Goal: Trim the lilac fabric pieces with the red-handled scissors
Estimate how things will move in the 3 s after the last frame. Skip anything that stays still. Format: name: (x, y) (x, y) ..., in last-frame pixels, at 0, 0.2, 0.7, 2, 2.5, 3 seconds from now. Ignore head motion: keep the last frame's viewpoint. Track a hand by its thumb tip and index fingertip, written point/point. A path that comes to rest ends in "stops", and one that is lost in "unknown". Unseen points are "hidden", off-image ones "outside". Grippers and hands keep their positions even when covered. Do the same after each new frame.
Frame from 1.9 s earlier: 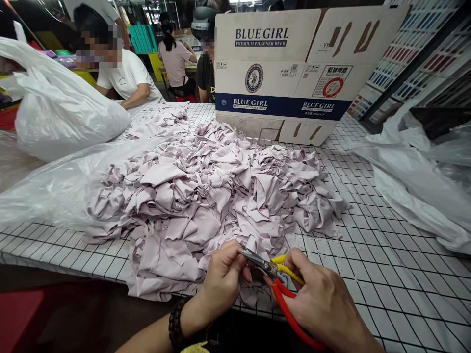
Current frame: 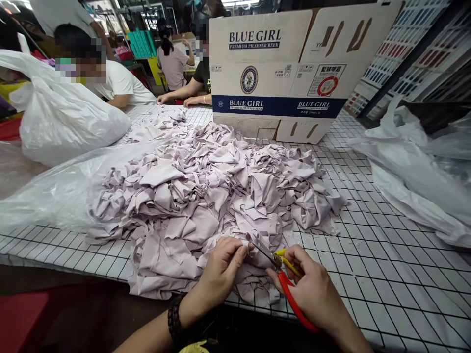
scissors with red and yellow handles: (283, 272) (282, 270) (273, 259) (286, 274) stops
left hand: (246, 248)/(250, 256) (249, 251)/(252, 261) (248, 245)/(256, 256) (247, 252)/(251, 265) (248, 254)/(250, 272) (249, 253)/(249, 272)
right hand: (269, 271)/(289, 271) (272, 270)/(292, 271) (252, 254)/(267, 244) (274, 273)/(297, 274) (276, 279)/(298, 279) (280, 275)/(300, 278)

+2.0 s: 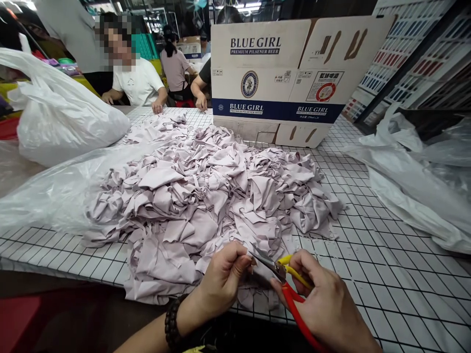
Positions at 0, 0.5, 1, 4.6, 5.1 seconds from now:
scissors with red and yellow handles: (286, 279) (283, 282) (283, 281) (356, 248) (293, 287)
left hand: (247, 257)/(250, 270) (248, 259)/(249, 278) (249, 258)/(248, 277) (260, 268)/(258, 264) (244, 259)/(234, 254)
right hand: (273, 279)/(296, 280) (276, 284)/(298, 285) (279, 281)/(299, 283) (294, 254)/(287, 244) (270, 277)/(274, 267)

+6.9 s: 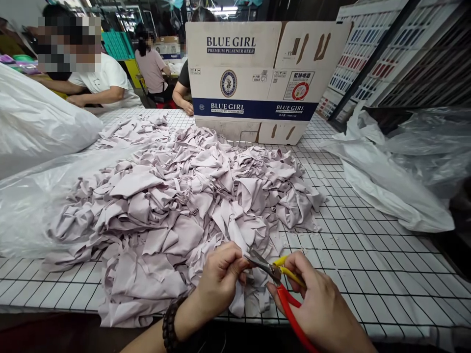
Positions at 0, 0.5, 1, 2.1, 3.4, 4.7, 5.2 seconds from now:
scissors with red and yellow handles: (282, 282) (276, 282) (276, 283) (275, 285) (275, 282) (275, 283) (274, 255)
lilac fabric piece: (248, 270) (248, 276) (246, 277) (244, 278) (246, 279) (246, 280) (246, 251)
left hand: (248, 257)/(248, 279) (244, 261)/(243, 281) (243, 262)/(241, 282) (247, 265)/(250, 282) (249, 263)/(255, 277) (249, 264)/(255, 279) (268, 301)/(274, 302)
right hand: (272, 284)/(290, 280) (279, 285)/(287, 280) (279, 284)/(289, 282) (279, 286)/(294, 288) (278, 285)/(285, 280) (271, 283)/(291, 282) (256, 252)/(264, 258)

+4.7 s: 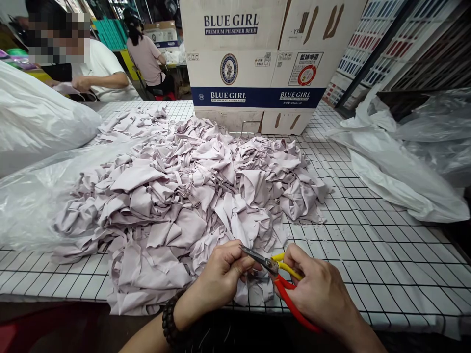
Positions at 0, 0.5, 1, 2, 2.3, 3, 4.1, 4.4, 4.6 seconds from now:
scissors with red and yellow handles: (279, 275) (279, 248) (329, 246) (345, 238) (347, 235) (297, 242) (279, 271) stops
lilac fabric piece: (250, 272) (249, 244) (258, 244) (278, 255) (279, 256) (254, 259) (252, 266) stops
left hand: (253, 256)/(259, 271) (272, 293)/(278, 293) (215, 221)/(221, 217) (254, 281)/(243, 285) (245, 270)/(254, 289) (244, 256)/(256, 264) (245, 253)/(248, 277) stops
right hand: (275, 274)/(295, 273) (260, 244)/(268, 250) (301, 240)/(304, 236) (317, 230)/(323, 227) (316, 228)/(321, 224) (267, 238)/(280, 228) (281, 272)/(286, 266) stops

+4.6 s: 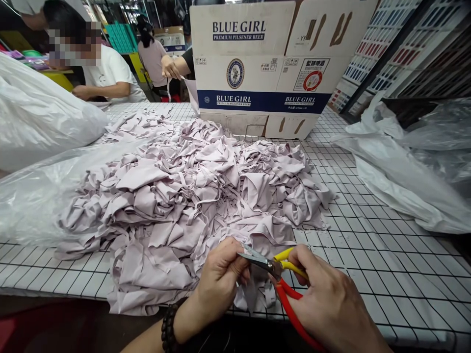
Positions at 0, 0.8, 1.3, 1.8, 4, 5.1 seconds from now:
scissors with red and yellow handles: (282, 277) (280, 277) (281, 277) (281, 277) (296, 212) (313, 261)
lilac fabric piece: (254, 271) (253, 271) (253, 269) (253, 270) (213, 131) hidden
left hand: (248, 253)/(249, 279) (247, 252)/(247, 279) (247, 253)/(249, 278) (247, 255)/(254, 273) (226, 98)/(220, 121) (217, 266)/(227, 247)
right hand: (282, 278)/(290, 273) (278, 277)/(297, 280) (277, 274)/(298, 280) (279, 276)/(300, 282) (274, 207)/(283, 209) (289, 256)/(305, 252)

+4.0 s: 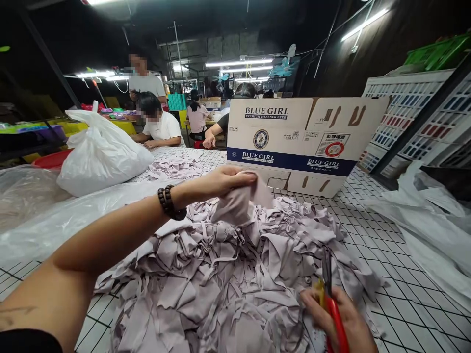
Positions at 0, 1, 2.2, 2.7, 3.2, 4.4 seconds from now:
scissors with red and yellow handles: (329, 304) outside outside (326, 257) outside outside
lilac fabric piece: hidden (266, 324) outside (299, 326) (296, 347) (301, 339)
left hand: (256, 178)/(248, 192) outside/(240, 331) (213, 248)/(203, 248) (260, 323)/(241, 343) outside (279, 341)/outside
right hand: (300, 289)/(311, 292) outside outside (306, 258)/(328, 251) outside/(302, 341) outside

